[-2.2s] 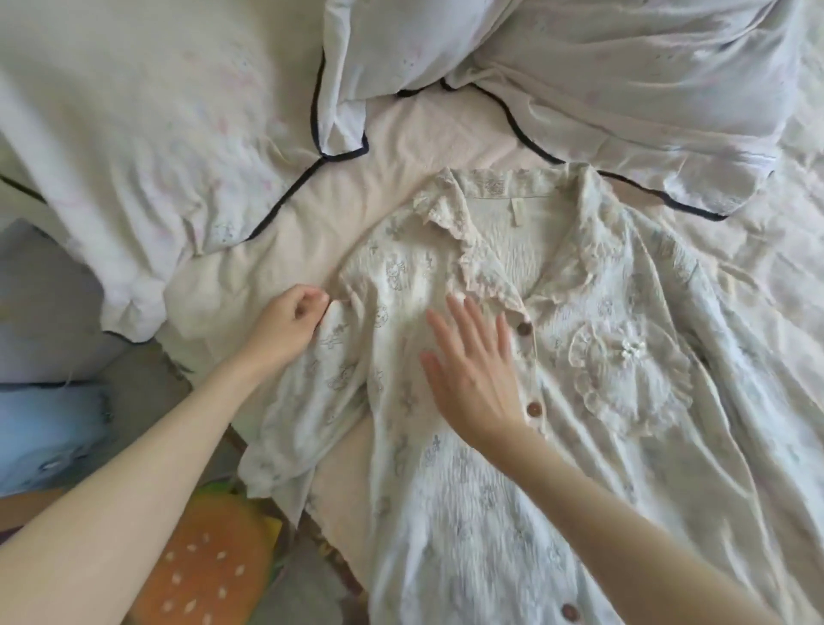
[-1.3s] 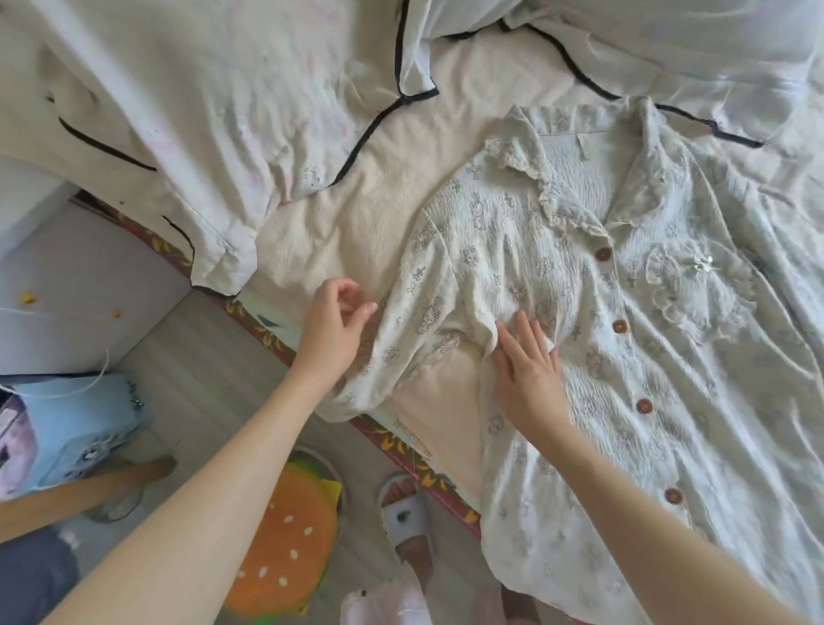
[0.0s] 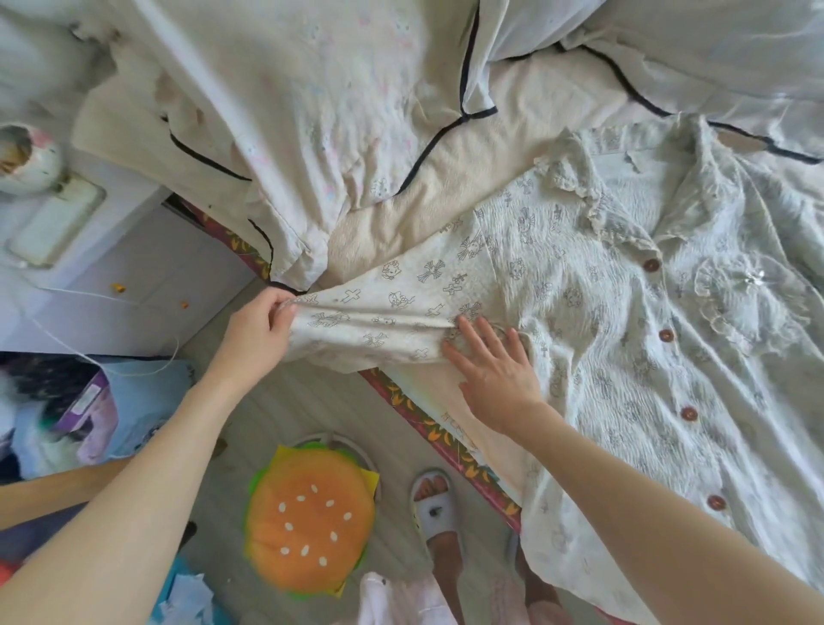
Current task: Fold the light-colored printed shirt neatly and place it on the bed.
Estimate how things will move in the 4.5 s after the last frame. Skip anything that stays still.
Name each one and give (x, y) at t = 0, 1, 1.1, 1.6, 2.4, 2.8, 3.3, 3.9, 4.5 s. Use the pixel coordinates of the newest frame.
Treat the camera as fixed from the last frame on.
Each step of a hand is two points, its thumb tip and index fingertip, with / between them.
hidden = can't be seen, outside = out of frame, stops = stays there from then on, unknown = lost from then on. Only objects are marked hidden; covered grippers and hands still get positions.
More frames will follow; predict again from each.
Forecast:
light-colored printed shirt: (657, 354) (709, 384) (698, 381) (763, 368) (728, 365) (723, 372) (713, 380) (645, 342) (659, 343)
left hand: (292, 304)/(296, 304) (620, 366)/(593, 333) (626, 384)/(587, 351) outside (728, 401)/(738, 398) (704, 396)/(707, 378) (497, 353)/(499, 341) (498, 310)/(496, 319) (478, 319)/(480, 336)
right hand: (459, 374)/(441, 331) (721, 425)/(712, 391) (725, 438)/(719, 398) outside outside outside (595, 244)/(587, 229) (490, 178)/(517, 189) (530, 202)/(535, 212)

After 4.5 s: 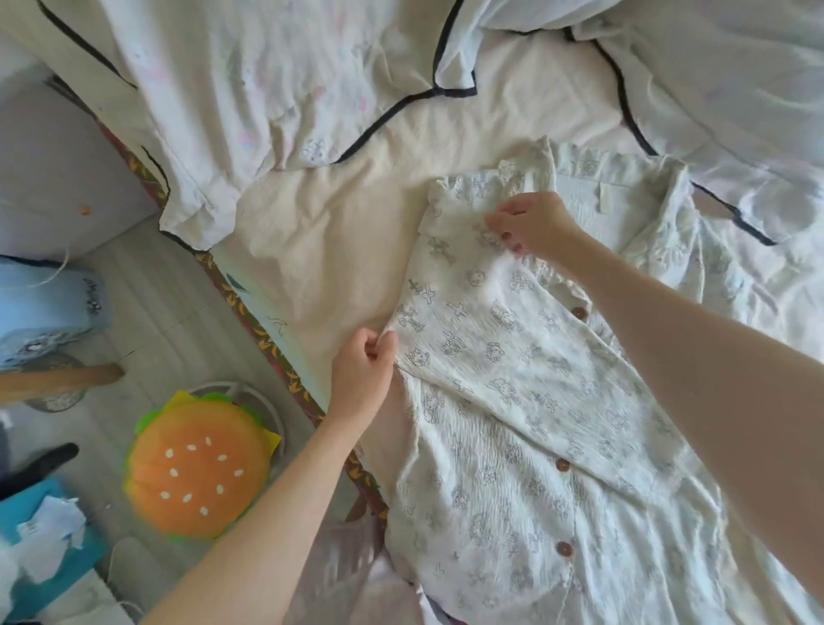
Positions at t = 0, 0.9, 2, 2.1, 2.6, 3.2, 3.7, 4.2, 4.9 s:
light-colored printed shirt: (560, 406) (574, 417) (702, 505) (695, 509) (608, 452) (602, 415) (602, 398) (603, 414) (623, 445)
left hand: (393, 331)/(389, 350) (583, 497)/(631, 469) outside/(790, 474) (812, 488)/(778, 462) (538, 407)/(537, 405) (681, 272)/(641, 267) (703, 265)/(700, 231) (585, 409)/(572, 393) (609, 463)/(617, 468)
right hand: (482, 216)/(487, 227) (660, 480)/(669, 503) (820, 551)/(794, 536) (766, 568)/(744, 525) (721, 468)/(687, 474) (712, 398)/(709, 405) (710, 396)/(689, 389) (644, 500)/(634, 488) (659, 494)/(662, 508)

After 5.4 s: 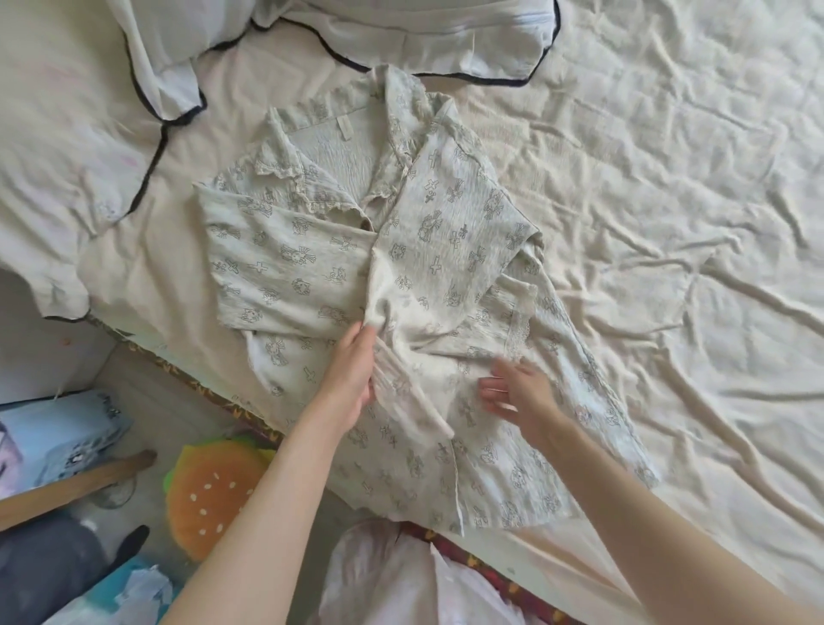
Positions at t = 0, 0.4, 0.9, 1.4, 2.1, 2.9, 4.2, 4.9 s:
light-colored printed shirt: (415, 316) (412, 304) (400, 312) (391, 322) (401, 332) (435, 417) (435, 388) (415, 306)
left hand: (375, 318)/(378, 321) (357, 362)/(341, 371) (338, 395)/(340, 418) (310, 445)/(309, 442) (339, 503)/(337, 497) outside (202, 422)/(192, 415) (243, 282)/(235, 279)
right hand: (491, 361)/(484, 373) (412, 377)/(413, 387) (398, 396)/(415, 413) (395, 444)/(402, 438) (583, 422)/(619, 402) (679, 507)/(673, 496) (646, 262)/(635, 263) (524, 183)/(518, 184)

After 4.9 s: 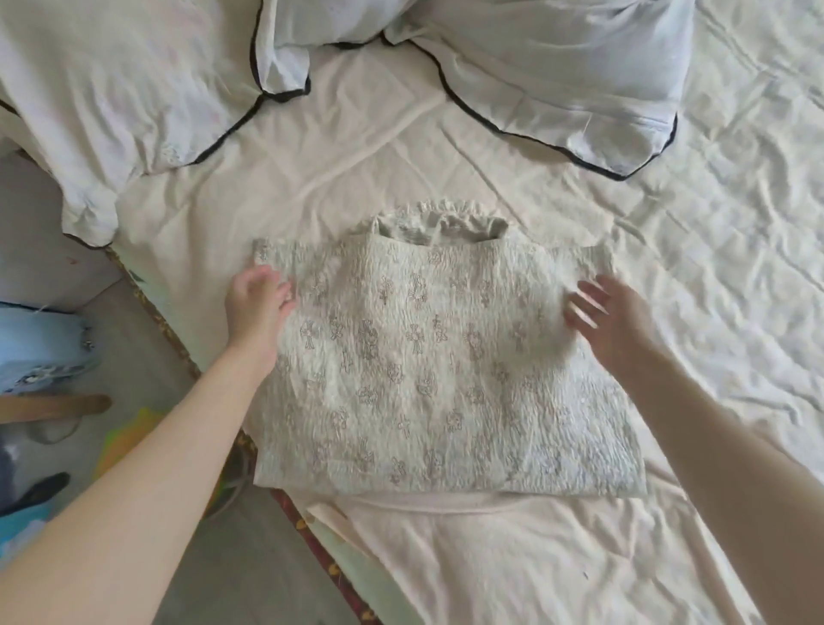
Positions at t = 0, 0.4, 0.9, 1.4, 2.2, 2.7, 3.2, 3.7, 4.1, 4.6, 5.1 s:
light-colored printed shirt: (444, 361) (436, 360) (437, 356) (442, 366) (445, 422) (566, 420) (553, 417) (553, 423) (548, 422) (536, 539) (567, 501)
left hand: (278, 274)/(271, 267) (373, 341)/(370, 295) (295, 449)/(266, 409) (271, 463)/(273, 459) (245, 510)/(240, 494) (667, 541)/(661, 506) (511, 562)/(535, 495) (492, 502)/(462, 482) (493, 514)/(470, 492) outside/(450, 622) (514, 578)/(477, 474)
right hand: (599, 278)/(589, 275) (488, 322)/(478, 283) (606, 456)/(635, 429) (627, 469)/(635, 467) (436, 552)/(436, 491) (698, 529)/(635, 507) (634, 514)/(634, 527) (672, 510)/(641, 505) (624, 519)/(617, 514) outside (704, 542)/(656, 524)

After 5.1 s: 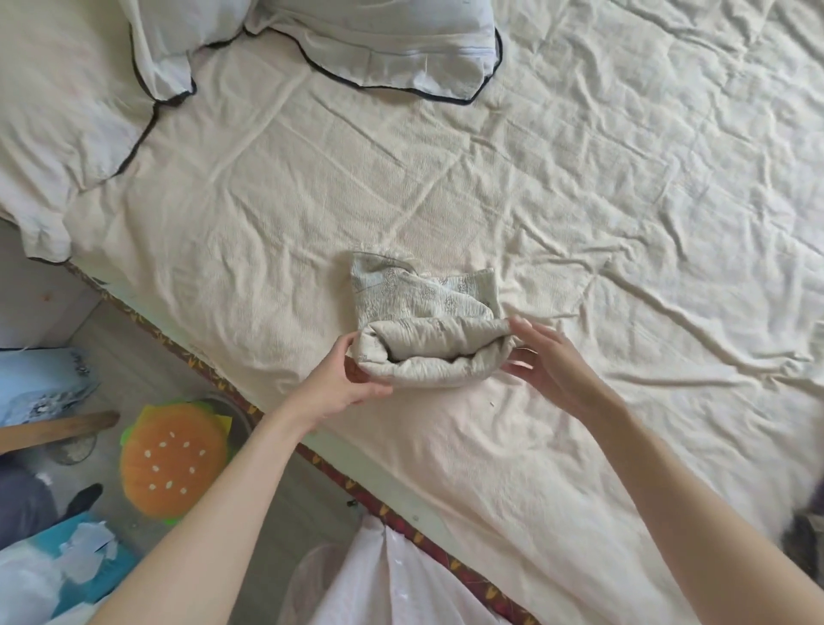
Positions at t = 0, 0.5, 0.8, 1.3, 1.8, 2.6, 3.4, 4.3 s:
light-colored printed shirt: (427, 329) (425, 310) (422, 312) (420, 317) (451, 476) outside outside outside
left hand: (397, 382)/(374, 335) (371, 274)/(362, 292) (364, 279)/(349, 291) (371, 287)/(362, 299) (390, 417)/(357, 391) outside outside outside
right hand: (508, 323)/(490, 328) (476, 263)/(495, 286) (472, 270)/(487, 280) (473, 293)/(478, 302) (538, 464)/(539, 455) outside unknown

